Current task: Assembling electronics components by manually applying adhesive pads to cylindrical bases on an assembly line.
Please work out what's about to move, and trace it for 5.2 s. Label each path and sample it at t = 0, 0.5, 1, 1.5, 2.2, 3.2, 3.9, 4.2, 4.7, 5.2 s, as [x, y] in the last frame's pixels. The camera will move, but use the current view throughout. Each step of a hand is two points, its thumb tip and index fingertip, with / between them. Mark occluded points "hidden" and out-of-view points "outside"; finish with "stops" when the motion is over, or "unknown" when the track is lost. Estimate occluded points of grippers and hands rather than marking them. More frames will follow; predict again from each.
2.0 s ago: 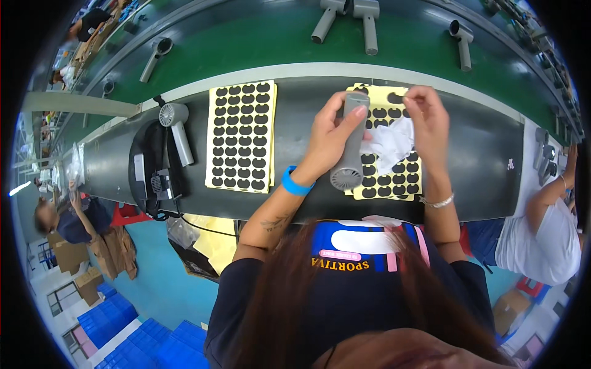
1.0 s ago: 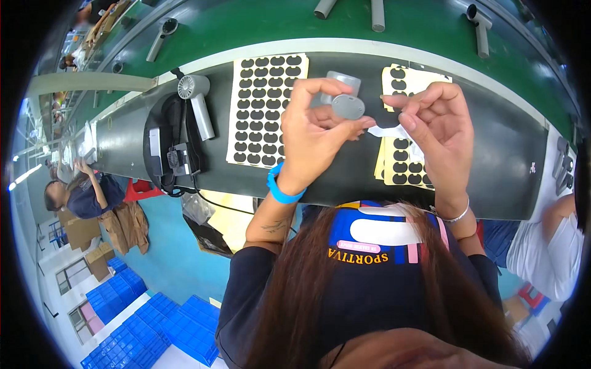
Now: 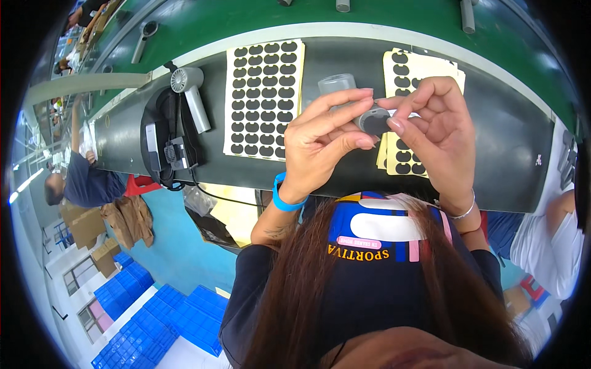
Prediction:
gray handheld fan housing: [351, 99] [352, 97] [353, 95] [355, 99] [340, 101] outside outside stops
gray handheld fan housing: [343, 5] [343, 5] [343, 5] [343, 5] [343, 5] outside [352, 66] [360, 67] [384, 77] [388, 78]
black oval adhesive pad: hidden hidden hidden hidden hidden hidden hidden [414, 63] [409, 111] [412, 110]
right hand: [393, 124]/[411, 97] [392, 124]/[409, 97] [391, 125]/[410, 99] [391, 130]/[408, 99] [388, 130]/[407, 97] [473, 27]/[463, 4] [398, 66]/[403, 60] [418, 67]/[420, 64] [423, 113]/[436, 93] [428, 112]/[448, 87]

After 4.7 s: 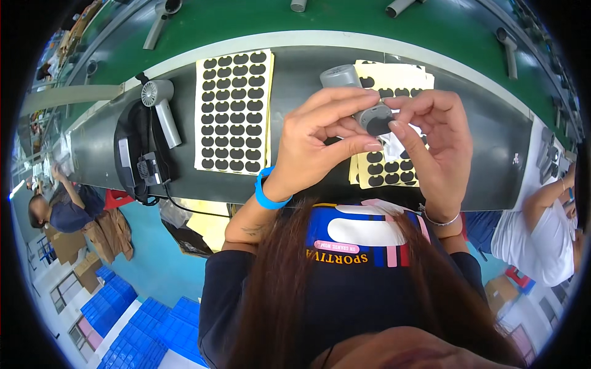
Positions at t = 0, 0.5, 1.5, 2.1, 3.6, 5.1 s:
gray handheld fan housing: [354, 92] [359, 92] [354, 91] [354, 94] outside outside
gray handheld fan housing: [298, 5] [298, 5] [298, 5] [298, 5] [204, 4] [367, 116]
left hand: [370, 142]/[376, 100] [375, 139]/[383, 104] [374, 138]/[380, 105] [376, 139]/[382, 111] outside [368, 143]/[374, 107]
right hand: [394, 126]/[409, 106] [400, 125]/[422, 99] [394, 124]/[417, 98] [397, 123]/[418, 99] [377, 79]/[383, 70] [400, 134]/[421, 106]

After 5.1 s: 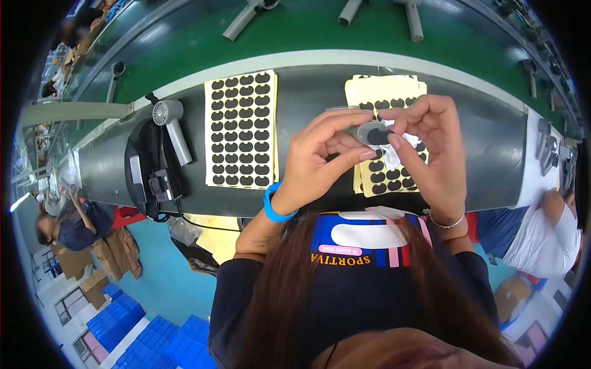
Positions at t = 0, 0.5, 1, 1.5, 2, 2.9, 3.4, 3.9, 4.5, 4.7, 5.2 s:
gray handheld fan housing: [362, 127] [334, 126] [344, 106] [355, 115] [361, 115] [362, 116] [364, 116] [370, 122] [366, 143] [348, 145] outside
black oval adhesive pad: [379, 137] [396, 120] [391, 132] [372, 141] [372, 146] [371, 148] [371, 148] [378, 152] [350, 145] hidden hidden
left hand: [365, 152]/[368, 118] [348, 152]/[327, 90] [351, 144]/[345, 114] [359, 156]/[357, 125] [362, 162]/[363, 134] [360, 160]/[363, 137] [366, 158]/[364, 137] [369, 161]/[370, 144] [356, 154]/[346, 133] [348, 156]/[335, 142] [322, 147]/[323, 133]
right hand: [393, 140]/[410, 112] [409, 129]/[415, 109] [405, 136]/[407, 126] [387, 142]/[404, 118] [386, 148]/[403, 125] [384, 149]/[401, 126] [387, 148]/[402, 123] [392, 149]/[415, 117] [348, 153]/[338, 122] [332, 157]/[324, 134] [408, 28]/[390, 8]

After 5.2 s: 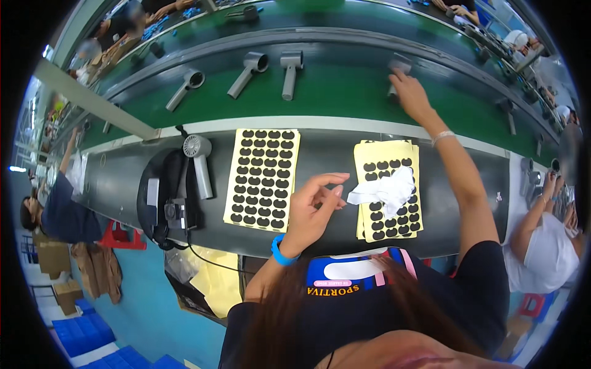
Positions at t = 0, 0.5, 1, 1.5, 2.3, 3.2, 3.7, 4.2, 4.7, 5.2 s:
gray handheld fan housing: [290, 73] [274, 66] [261, 70] [324, 121] [341, 166] [336, 153] [349, 157] [354, 161] stops
black oval adhesive pad: hidden hidden hidden hidden hidden hidden [384, 166] [372, 178] stops
left hand: [337, 190]/[337, 180] [291, 95]/[285, 78] [258, 87]/[262, 74] [317, 113]/[305, 80] [342, 170]/[338, 143] [337, 165]/[328, 140] [352, 175]/[354, 150] [362, 191]/[365, 161] [366, 192]/[370, 164] [364, 191]/[369, 165]
right hand: [404, 97]/[390, 81] [398, 154]/[396, 146] [404, 162]/[406, 159] [416, 158]/[417, 158] unknown

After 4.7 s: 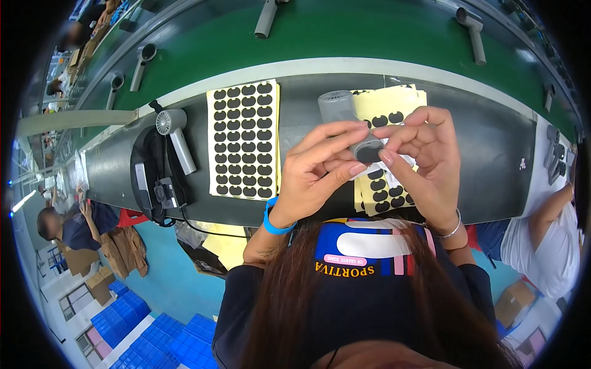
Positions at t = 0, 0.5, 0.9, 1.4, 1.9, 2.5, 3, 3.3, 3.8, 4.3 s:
gray handheld fan housing: [347, 120] [346, 122] [349, 122] [347, 122] [348, 123] [349, 124] [343, 128] [337, 121] outside [218, 21]
gray handheld fan housing: [473, 33] [473, 33] [473, 33] [473, 33] [473, 33] [473, 33] [473, 33] [473, 33] [473, 33] outside
black oval adhesive pad: [368, 155] [366, 156] [369, 158] [367, 157] [367, 158] [371, 159] [364, 162] [341, 135] [320, 4] hidden
left hand: [360, 167]/[364, 130] [357, 166]/[363, 132] [358, 167]/[363, 133] [357, 166]/[364, 135] [358, 164]/[367, 138] [359, 162]/[366, 140] [353, 161]/[360, 140] [326, 131]/[339, 108] [335, 9]/outside [365, 25]/[388, 22]
right hand: [383, 155]/[406, 119] [382, 156]/[404, 120] [384, 157]/[408, 119] [381, 156]/[406, 119] [381, 158]/[404, 120] [390, 157]/[413, 123] [387, 154]/[411, 118] [388, 128]/[400, 103] [381, 126]/[384, 118] [384, 127]/[387, 119]

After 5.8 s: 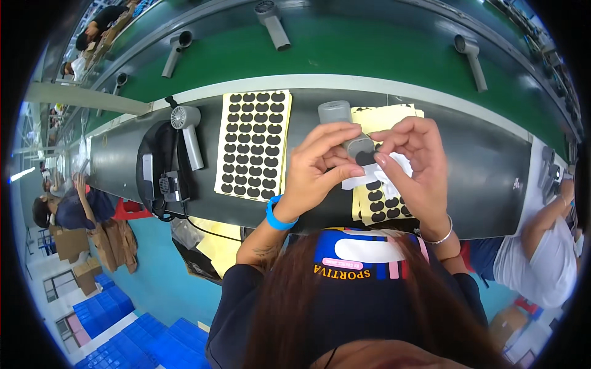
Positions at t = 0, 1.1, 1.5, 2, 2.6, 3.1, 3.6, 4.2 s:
gray handheld fan housing: [344, 127] [351, 124] [351, 124] [351, 128] [327, 43] [326, 35] [326, 35] [294, 42]
gray handheld fan housing: [472, 60] [472, 60] [472, 60] [472, 60] [472, 60] [472, 60] [426, 25] [259, 164]
black oval adhesive pad: [366, 158] [366, 157] [365, 158] [369, 161] [337, 69] hidden hidden hidden
left hand: [358, 169]/[359, 131] [360, 168]/[362, 138] [361, 163]/[364, 141] [363, 166]/[367, 144] [350, 73]/[338, 58] [379, 56]/[392, 45] [385, 15]/[373, 3] [237, 155]/[221, 113]
right hand: [379, 159]/[395, 128] [378, 161]/[398, 139] [378, 160]/[397, 136] [382, 161]/[401, 132] [397, 134]/[402, 126] [397, 138]/[400, 133] [402, 133]/[406, 131] [302, 66]/[305, 29]

